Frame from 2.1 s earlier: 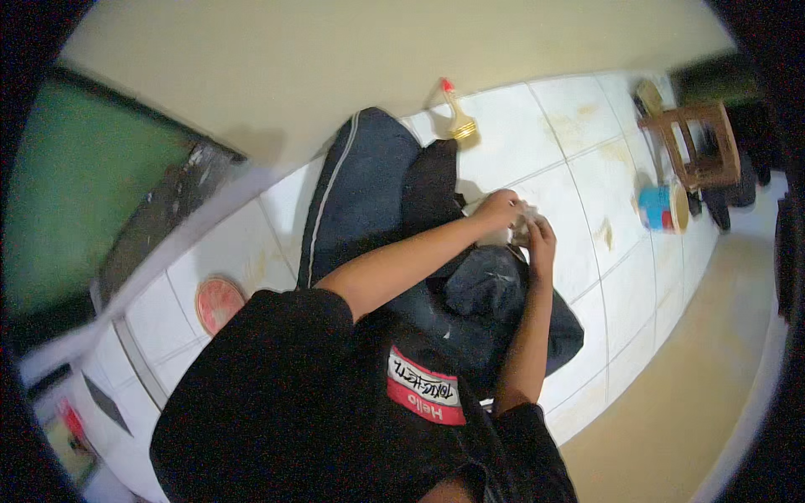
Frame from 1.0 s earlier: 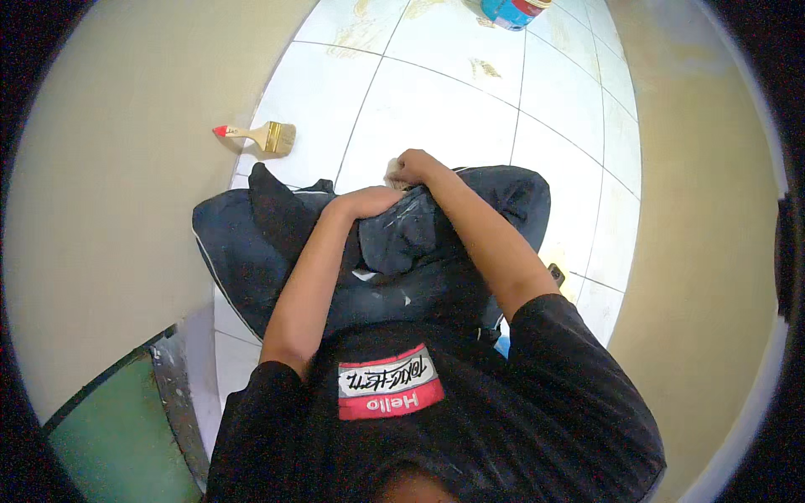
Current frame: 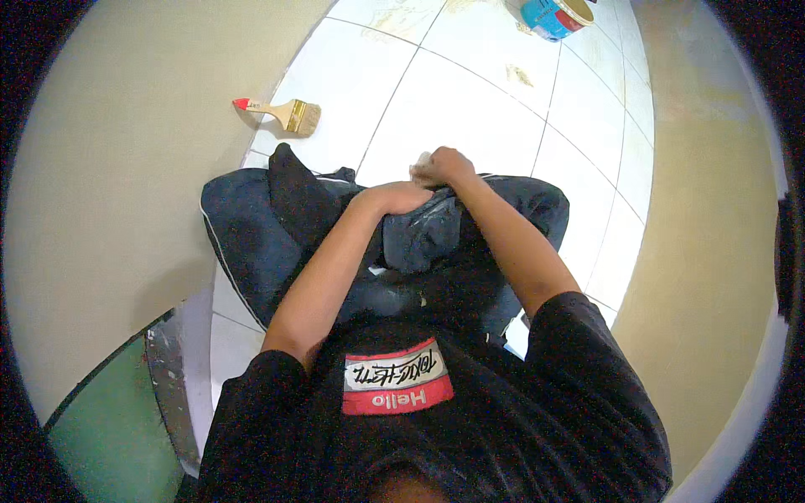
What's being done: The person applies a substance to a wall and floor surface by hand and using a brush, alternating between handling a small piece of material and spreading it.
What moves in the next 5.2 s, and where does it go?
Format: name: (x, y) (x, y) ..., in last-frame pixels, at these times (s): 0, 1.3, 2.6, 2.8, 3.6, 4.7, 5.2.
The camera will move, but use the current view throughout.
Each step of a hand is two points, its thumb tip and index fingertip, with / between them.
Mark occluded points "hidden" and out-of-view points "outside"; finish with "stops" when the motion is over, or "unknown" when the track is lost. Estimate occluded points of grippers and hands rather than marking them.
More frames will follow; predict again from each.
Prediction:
small paint-stained gray scrap of material: (423, 169) (412, 163) (414, 188) (423, 182) (422, 170) (407, 166) (385, 137)
left hand: (431, 203)/(427, 207) (416, 197)/(415, 202) (460, 248)/(442, 203) (459, 249)/(441, 203) (460, 240)/(439, 201) (449, 219)/(433, 197) (380, 146)/(380, 145)
right hand: (412, 169)/(438, 165) (405, 152)/(431, 156) (411, 191)/(431, 179) (415, 183)/(440, 172) (417, 180)/(444, 166) (401, 152)/(420, 166) (398, 139)/(403, 149)

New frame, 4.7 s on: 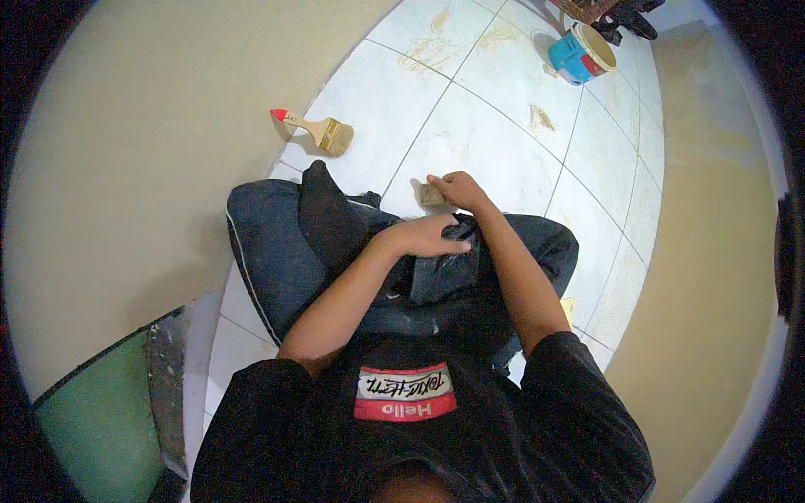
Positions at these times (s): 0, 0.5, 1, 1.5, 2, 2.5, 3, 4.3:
small paint-stained gray scrap of material: (430, 194) (414, 165) (400, 168) (389, 163) (397, 160) (415, 158) (413, 148) (438, 172)
left hand: (466, 251)/(452, 227) (409, 173)/(409, 171) (392, 172)/(389, 171) (379, 166)/(381, 166) (389, 171)/(389, 165) (419, 188)/(406, 150) (406, 160)/(406, 157) (429, 204)/(446, 178)
right hand: (427, 179)/(443, 195) (426, 168)/(430, 178) (418, 157)/(422, 162) (396, 175)/(404, 169) (409, 163)/(416, 165) (426, 151)/(430, 151) (415, 153)/(418, 152) (484, 132)/(486, 136)

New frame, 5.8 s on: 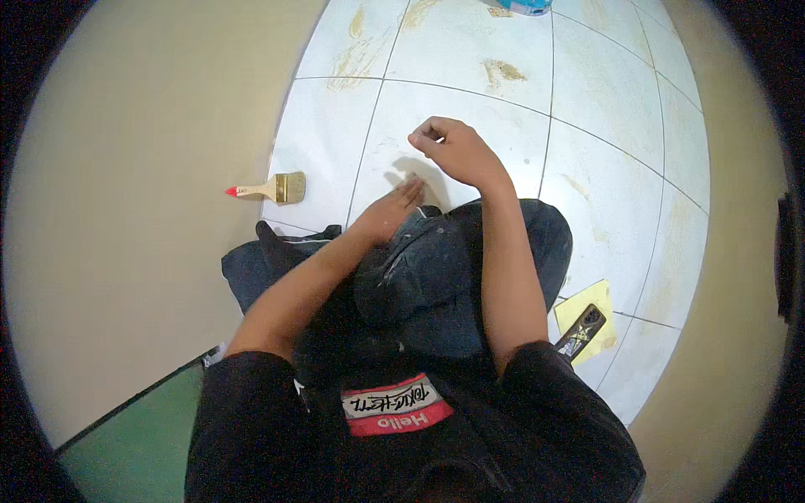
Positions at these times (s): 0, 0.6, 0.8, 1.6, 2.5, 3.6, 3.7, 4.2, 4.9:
small paint-stained gray scrap of material: (416, 185) (422, 172) (405, 196) (405, 197) (416, 172) (439, 185) (437, 179) (432, 189) (429, 187)
left hand: (412, 217)/(421, 189) (421, 203)/(430, 180) (399, 223)/(409, 203) (401, 224)/(413, 203) (414, 198)/(425, 176) (438, 202)/(447, 185) (433, 197)/(441, 182) (425, 216)/(434, 205) (419, 210)/(426, 198)
right hand: (412, 139)/(421, 140) (422, 140)/(435, 138) (419, 143)/(433, 141) (418, 142)/(432, 141) (416, 146)/(433, 142) (440, 163)/(452, 161) (433, 161)/(446, 159) (444, 164)/(457, 162) (432, 170)/(442, 167)

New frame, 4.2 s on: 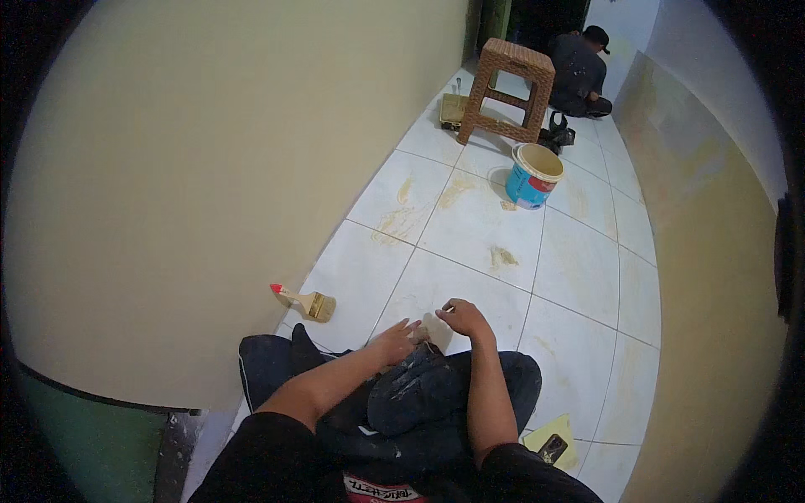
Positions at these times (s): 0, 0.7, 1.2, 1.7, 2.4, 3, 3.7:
small paint-stained gray scrap of material: (419, 332) (418, 330) (371, 308) (371, 298) (383, 304) (382, 305) (391, 309)
left hand: (410, 354)/(418, 346) (406, 349)/(414, 339) (358, 302)/(376, 298) (351, 291)/(371, 291) (365, 304)/(366, 301) (367, 306)/(365, 295) (380, 317)/(375, 302)
right hand: (437, 312)/(446, 312) (424, 316)/(432, 315) (417, 310)/(416, 312) (389, 307)/(388, 311) (404, 301)/(404, 304) (405, 300)/(404, 305) (414, 297)/(410, 302)

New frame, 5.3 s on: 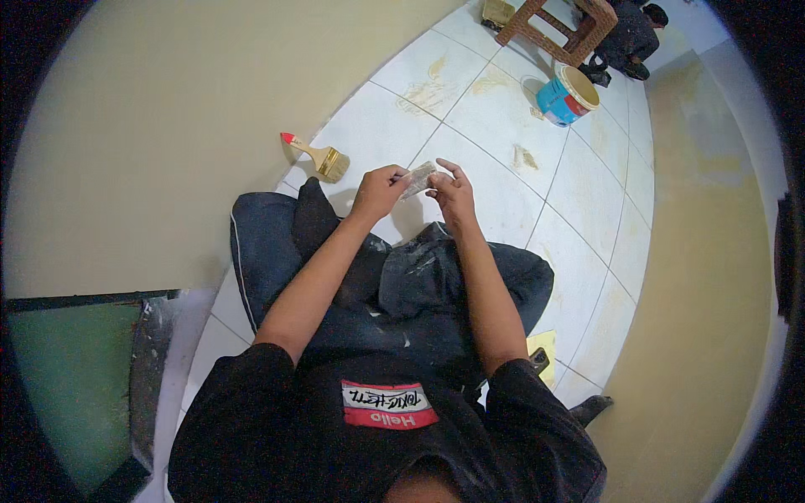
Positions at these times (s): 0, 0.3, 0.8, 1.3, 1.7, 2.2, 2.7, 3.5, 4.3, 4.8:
small paint-stained gray scrap of material: (418, 179) (412, 188) (405, 180) (411, 174) (409, 182) (408, 185) (405, 185) (409, 180) (403, 181) (401, 192)
left hand: (409, 180)/(407, 177) (408, 180)/(404, 185) (400, 175)/(399, 178) (405, 181)/(403, 180) (400, 182)/(402, 175) (397, 177)/(403, 174) (404, 185)/(403, 169) (401, 175)/(403, 179) (391, 171)/(395, 174) (399, 187)/(399, 190)
right hand: (433, 176)/(435, 161) (431, 177)/(432, 169) (416, 181)/(415, 186) (421, 178)/(419, 180) (419, 187)/(418, 185) (422, 183)/(416, 176) (419, 181)/(416, 181) (417, 184)/(418, 179) (405, 200)/(402, 182) (408, 198)/(408, 194)

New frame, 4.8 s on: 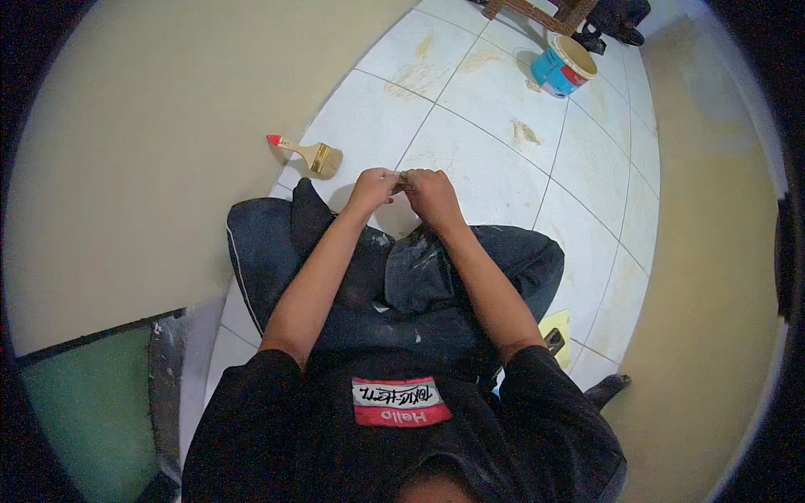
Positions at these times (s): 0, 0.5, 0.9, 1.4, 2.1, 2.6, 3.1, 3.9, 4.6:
small paint-stained gray scrap of material: (400, 180) (469, 191) (470, 203) (470, 206) (463, 202) (458, 212) (455, 206) (435, 204) (473, 193)
left hand: (397, 175)/(398, 178) (392, 149)/(399, 148) (435, 243)/(436, 240) (431, 256)/(431, 254) (430, 251)/(424, 251) (427, 252)/(426, 253) (429, 250)/(426, 252) (429, 249)/(423, 250) (441, 253)/(434, 256)
right hand: (407, 186)/(407, 181) (464, 181)/(472, 187) (463, 199)/(473, 203) (465, 194)/(475, 217) (460, 197)/(472, 209) (455, 203)/(469, 213) (449, 200)/(466, 211) (436, 201)/(441, 204) (464, 192)/(474, 196)

